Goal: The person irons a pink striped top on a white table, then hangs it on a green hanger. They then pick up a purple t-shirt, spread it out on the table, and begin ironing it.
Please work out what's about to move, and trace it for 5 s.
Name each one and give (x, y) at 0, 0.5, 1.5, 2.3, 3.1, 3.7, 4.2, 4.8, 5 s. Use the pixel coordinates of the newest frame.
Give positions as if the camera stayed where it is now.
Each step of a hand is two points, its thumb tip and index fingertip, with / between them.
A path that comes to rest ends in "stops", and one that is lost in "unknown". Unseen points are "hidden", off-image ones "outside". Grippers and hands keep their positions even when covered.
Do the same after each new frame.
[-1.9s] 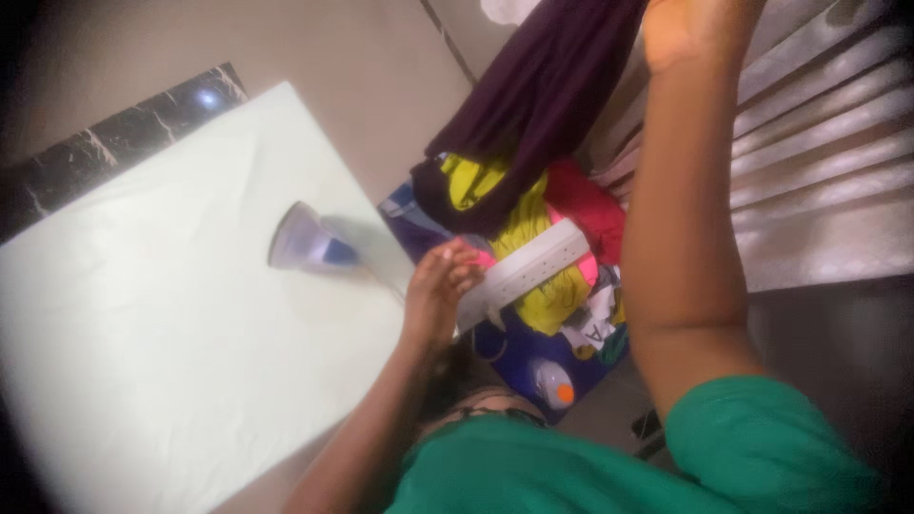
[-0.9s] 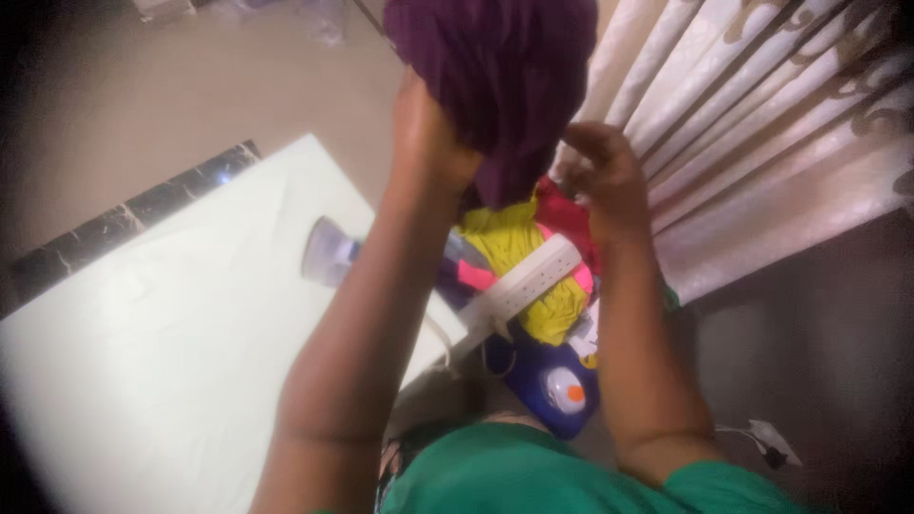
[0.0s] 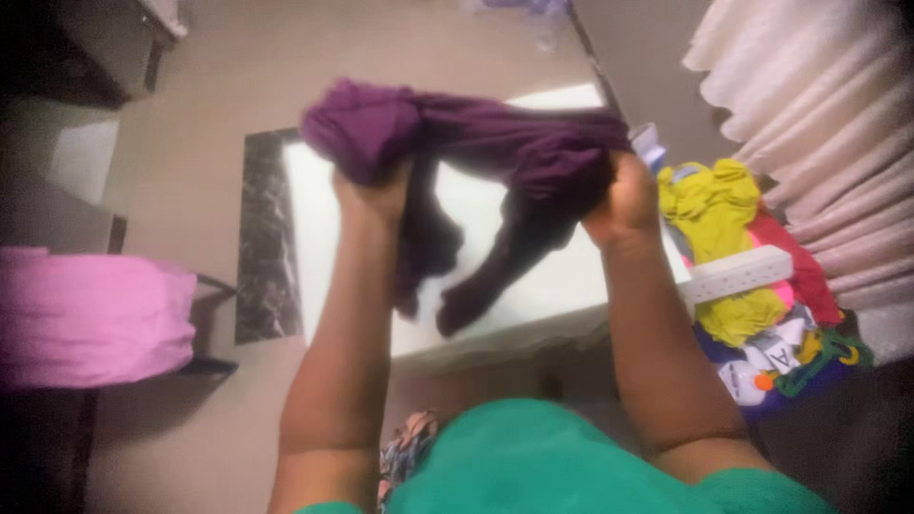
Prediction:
purple t-shirt: (471, 157) (416, 235) (395, 266) (416, 186) (442, 227) (333, 149) (229, 105) (299, 101) (345, 119)
left hand: (343, 129)/(362, 104) (421, 258)/(422, 256) (355, 274)/(363, 258) (264, 169)/(271, 158) (390, 176)/(405, 166) (202, 71)/(172, 21) outside (215, 15)/outside (247, 54)/(256, 14)
right hand: (613, 136)/(588, 123) (463, 296)/(459, 283) (405, 231)/(412, 223) (544, 157)/(569, 129) (479, 236)/(492, 196) (403, 131)/(379, 135) (187, 52)/(151, 105) (355, 56)/(355, 61) (419, 46)/(398, 53)

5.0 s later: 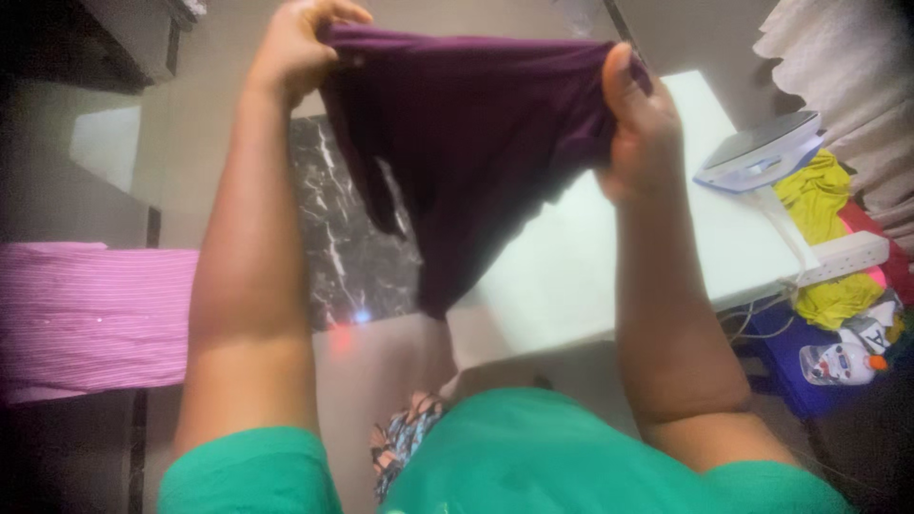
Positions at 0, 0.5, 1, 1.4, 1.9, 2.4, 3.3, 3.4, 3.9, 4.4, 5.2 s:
purple t-shirt: (471, 128) (481, 156) (474, 134) (639, 151) (528, 221) (530, 205) (546, 215) (549, 214) (541, 203) (503, 96) (515, 196)
left hand: (351, 59)/(369, 20) (339, 28)/(339, 12) outside outside (567, 148)/(585, 124) (477, 280)/(471, 253) (487, 306)/(476, 266) (488, 304)/(470, 262) (399, 251)/(396, 233) (294, 62)/(292, 69) (422, 298)/(428, 281)
right hand: (632, 57)/(580, 65) (662, 129)/(608, 120) (608, 205)/(583, 156) (844, 182)/(836, 142) (668, 230)/(665, 223) (658, 245)/(673, 239) (712, 222)/(693, 209) (720, 210)/(696, 195) (729, 191)/(705, 173) (697, 14)/outside (674, 219)/(650, 211)

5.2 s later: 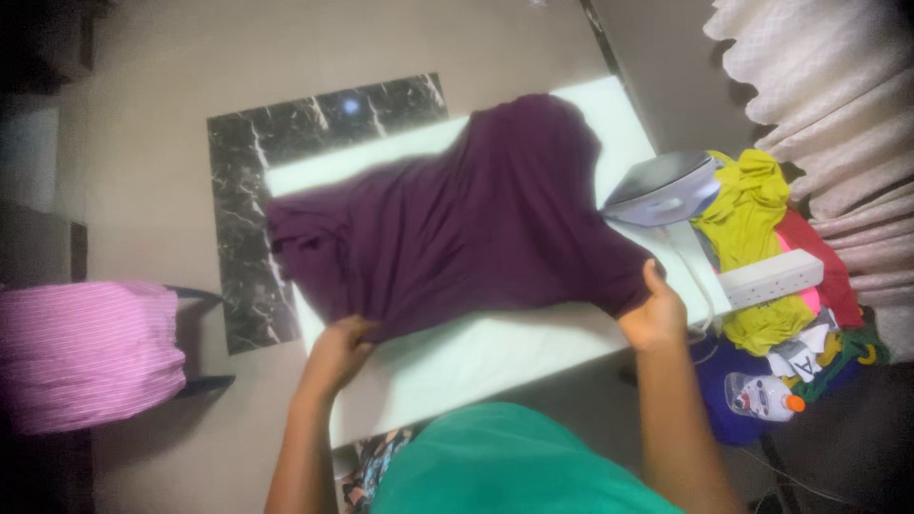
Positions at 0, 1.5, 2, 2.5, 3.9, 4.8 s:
purple t-shirt: (471, 228) (472, 243) (470, 245) (498, 236) (560, 210) (567, 222)
blue and white iron: (664, 190) (664, 190) (664, 190) (664, 190) outside (782, 31)
left hand: (369, 344)/(377, 322) (271, 335)/(266, 332) (307, 315)/(289, 293) (380, 327)/(355, 274) (658, 273)/(648, 227) (674, 289)/(646, 248)
right hand: (650, 258)/(625, 243) (466, 344)/(433, 325) (472, 339)/(456, 318) (646, 267)/(650, 257) (854, 124)/(880, 106) (680, 75)/(689, 69)

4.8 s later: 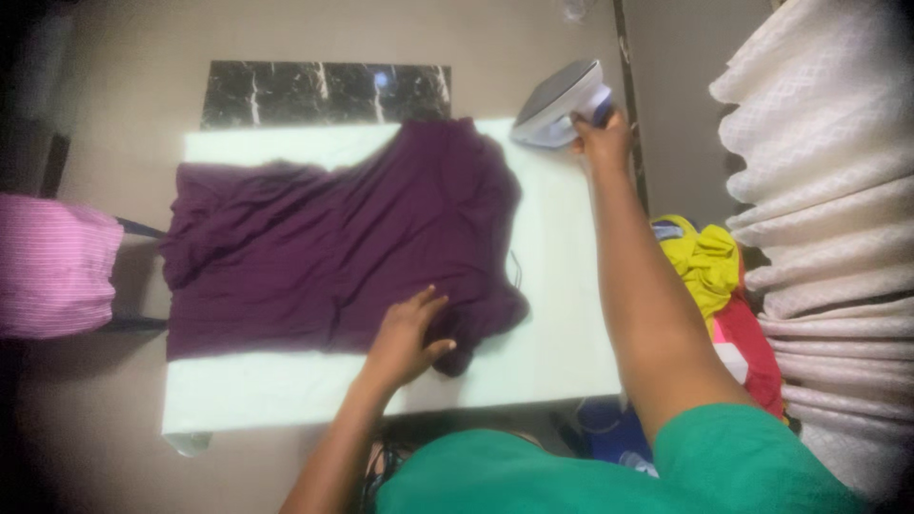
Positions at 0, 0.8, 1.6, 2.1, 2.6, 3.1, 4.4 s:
purple t-shirt: (357, 250) (357, 265) (355, 277) (344, 277) (349, 276) (348, 275) (362, 277)
blue and white iron: (564, 107) (554, 151) stops
left hand: (450, 347)/(442, 298) (483, 231)/(489, 219) (388, 140)/(394, 132) (372, 142)/(375, 131) (381, 136)/(385, 123) (398, 127)/(401, 121) (452, 149)/(453, 143)
right hand: (571, 116)/(586, 111) (538, 300)/(555, 297) (434, 365)/(438, 366) (468, 284)/(503, 271) (536, 356)/(545, 358) (442, 353)/(471, 347) (530, 327)/(538, 327)

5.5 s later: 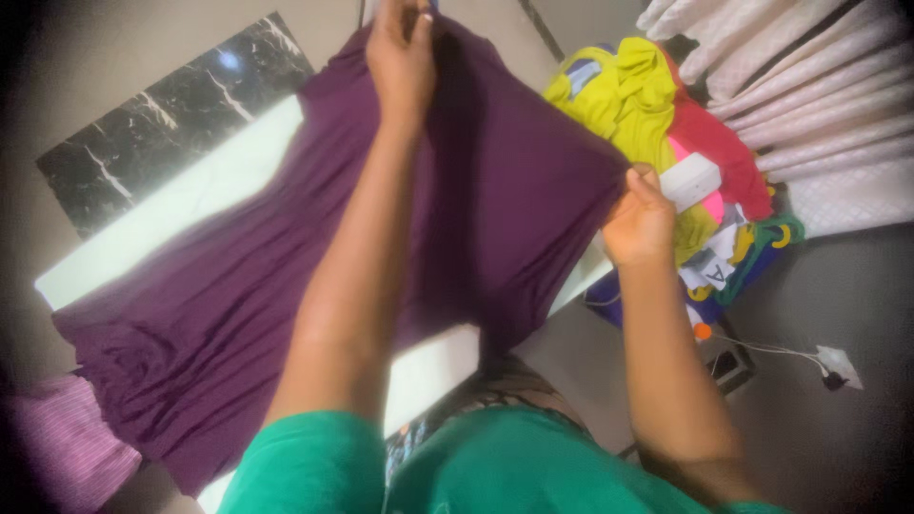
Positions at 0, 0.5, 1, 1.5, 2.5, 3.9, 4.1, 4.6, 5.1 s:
purple t-shirt: (336, 243) (339, 262) (303, 244) (298, 217) (300, 203) (262, 248) (280, 256) (335, 260) (345, 265)
left hand: (424, 16)/(420, 8) (439, 133)/(421, 96) (270, 311)/(246, 294) (248, 324)/(243, 322) (250, 333)/(236, 328) (163, 427)/(160, 414) (198, 441)/(204, 424) (166, 285)/(150, 272) (170, 256)/(147, 244)
right hand: (634, 173)/(635, 170) (584, 191)/(586, 186) (515, 194)/(527, 173) (374, 286)/(375, 277) (424, 221)/(451, 215) (283, 357)/(277, 345) (260, 378)/(259, 361) (198, 377)/(183, 351) (205, 358)/(192, 348)

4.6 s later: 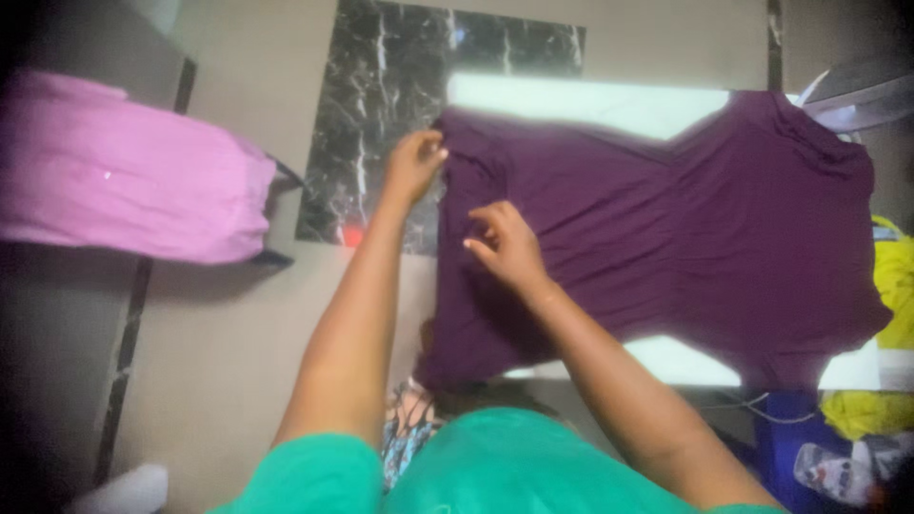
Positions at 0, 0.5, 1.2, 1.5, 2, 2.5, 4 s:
purple t-shirt: (650, 236) (660, 245) (642, 261) (637, 260) (625, 250) (622, 228) (662, 225)
left hand: (444, 154)/(437, 136) (467, 136)/(459, 114) (447, 110)/(437, 97) (439, 112)/(431, 99) (455, 130)/(449, 94) (598, 244)/(600, 190) (671, 119)/(663, 116)
right hand: (466, 244)/(475, 215) (477, 233)/(479, 218) (622, 167)/(624, 138) (637, 141)/(639, 136) (564, 174)/(582, 152) (611, 229)/(661, 208) (797, 223)/(803, 223)

